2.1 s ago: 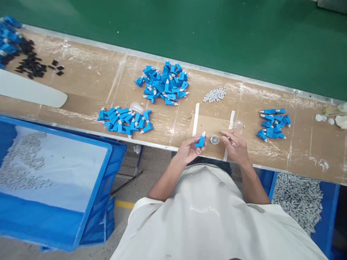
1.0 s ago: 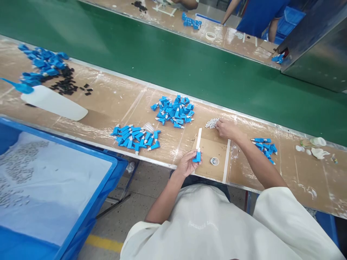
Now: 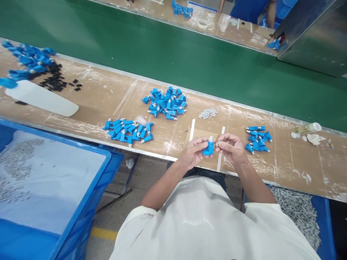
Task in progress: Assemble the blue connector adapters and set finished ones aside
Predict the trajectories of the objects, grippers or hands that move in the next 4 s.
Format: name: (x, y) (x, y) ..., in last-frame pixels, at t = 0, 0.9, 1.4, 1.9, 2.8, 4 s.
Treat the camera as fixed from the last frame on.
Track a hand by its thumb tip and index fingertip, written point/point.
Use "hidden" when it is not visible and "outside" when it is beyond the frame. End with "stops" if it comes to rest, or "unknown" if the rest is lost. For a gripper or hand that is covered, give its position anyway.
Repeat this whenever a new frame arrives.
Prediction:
blue connector adapter with white tip: (209, 149) (207, 150) (207, 150) (207, 150) (205, 154) (206, 161)
thin applicator stick: hidden (221, 147) (219, 147) (216, 147) (212, 144) (206, 148)
left hand: (210, 143)/(211, 143) (211, 142)/(206, 148) (210, 143)/(206, 148) (208, 143)/(205, 146) (211, 145)/(204, 152) (210, 154)/(204, 160)
right hand: (219, 144)/(219, 142) (215, 147)/(213, 146) (213, 148)/(211, 150) (214, 148)/(207, 150) (214, 154)/(211, 143) (210, 162)/(205, 155)

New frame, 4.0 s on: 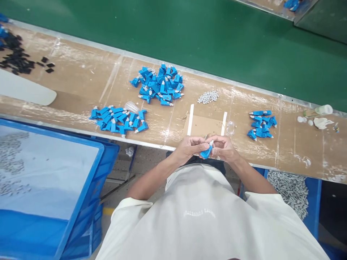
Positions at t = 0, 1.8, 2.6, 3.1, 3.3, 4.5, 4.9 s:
blue connector adapter with white tip: hidden hidden (275, 120) (218, 130) (195, 126) (192, 131) (192, 131)
thin applicator stick: (207, 137) hidden hidden hidden (222, 132) (214, 138) (213, 139)
right hand: (212, 152)/(207, 145) (282, 127)/(279, 128) (281, 124)/(270, 116) (231, 132)/(225, 129) (221, 134)/(219, 131) (208, 136)/(206, 137) (208, 138)/(206, 138)

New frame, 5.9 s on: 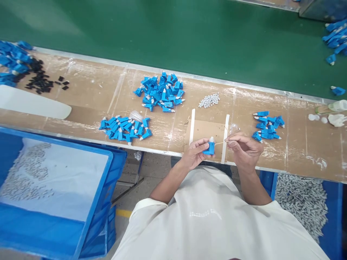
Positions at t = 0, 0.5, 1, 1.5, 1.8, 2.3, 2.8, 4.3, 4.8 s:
blue connector adapter with white tip: (210, 148) (210, 148) (209, 147) (209, 149) (207, 147) (200, 145) (191, 141) (204, 140) (209, 146)
thin applicator stick: (223, 142) (222, 143) (221, 144) (219, 146) (226, 146) (218, 142) (228, 111) hidden hidden
left hand: (209, 145)/(211, 144) (210, 144)/(211, 145) (209, 144)/(210, 144) (208, 145)/(211, 143) (207, 144)/(208, 143) (202, 140)/(202, 141) (193, 138)/(193, 137) (205, 137)/(205, 134) (207, 143)/(209, 139)
right hand: (229, 141)/(228, 141) (227, 142)/(226, 143) (222, 143)/(220, 145) (219, 146)/(218, 149) (226, 144)/(225, 146) (218, 142)/(216, 142) (224, 112)/(221, 111) (222, 137)/(221, 136) (216, 144)/(217, 143)

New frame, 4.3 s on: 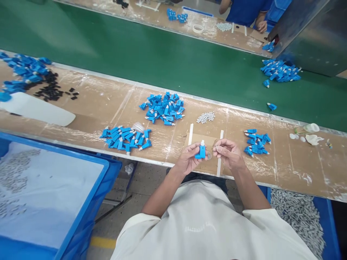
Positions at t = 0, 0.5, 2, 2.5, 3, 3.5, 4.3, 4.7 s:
blue connector adapter with white tip: (201, 152) (205, 156) (203, 160) (205, 161) (170, 107) hidden hidden hidden
blue connector adapter with white tip: (272, 107) (272, 107) (272, 107) (272, 107) (272, 107) (246, 97) (202, 142) (193, 146)
left hand: (202, 148)/(202, 146) (204, 153)/(205, 150) (204, 155)/(201, 158) (205, 155)/(202, 162) (174, 108)/(174, 110) (193, 154)/(194, 154) (202, 143)/(201, 140) (194, 145)/(193, 144)
right hand: (217, 148)/(216, 147) (212, 154)/(213, 153) (215, 152)/(216, 149) (207, 159)/(204, 158) (220, 152)/(213, 147) (236, 95)/(243, 99) (213, 149)/(213, 138) (208, 153)/(208, 152)

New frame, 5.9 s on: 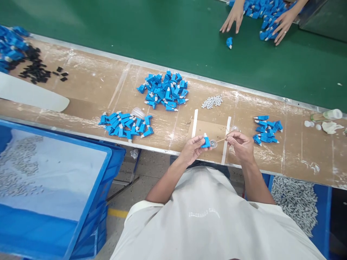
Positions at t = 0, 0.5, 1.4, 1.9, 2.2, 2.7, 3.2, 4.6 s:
blue connector adapter with white tip: (206, 142) (210, 147) (210, 147) (208, 149) (207, 148) (200, 144) (200, 146) (204, 146)
left hand: (207, 140)/(206, 139) (212, 143)/(212, 145) (212, 145)/(212, 144) (210, 145)/(212, 145) (210, 146)/(210, 145) (202, 143)/(202, 142) (200, 145)/(201, 142) (202, 141)/(203, 137)
right hand: (226, 137)/(226, 138) (227, 141)/(225, 142) (221, 147)/(219, 148) (221, 147)/(217, 149) (224, 144)/(222, 146) (220, 139)/(216, 140) (214, 110)/(211, 111) (213, 139)/(212, 139)

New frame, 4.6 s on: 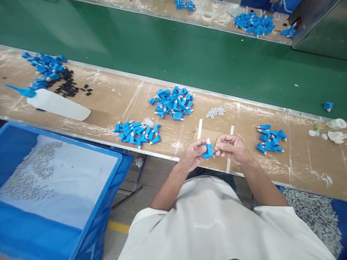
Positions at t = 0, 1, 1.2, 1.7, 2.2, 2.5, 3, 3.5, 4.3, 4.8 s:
blue connector adapter with white tip: (328, 106) (328, 106) (328, 106) (328, 106) (328, 106) (328, 106) (328, 106) outside (216, 142) (204, 145)
left hand: (207, 148)/(207, 145) (208, 151)/(206, 147) (208, 151)/(206, 148) (209, 152)/(207, 152) (208, 140)/(204, 140) (180, 109)/(175, 107) (192, 148)/(191, 151) (191, 146)/(188, 147) (217, 146)/(213, 133) (204, 144)/(203, 138)
right hand: (217, 146)/(216, 146) (212, 151)/(212, 151) (208, 151)/(211, 151) (212, 153)/(209, 146) (214, 149)/(211, 143) (235, 144)/(229, 139) (295, 111)/(296, 109) (289, 88)/(285, 90) (229, 143)/(224, 142) (218, 149)/(217, 149)

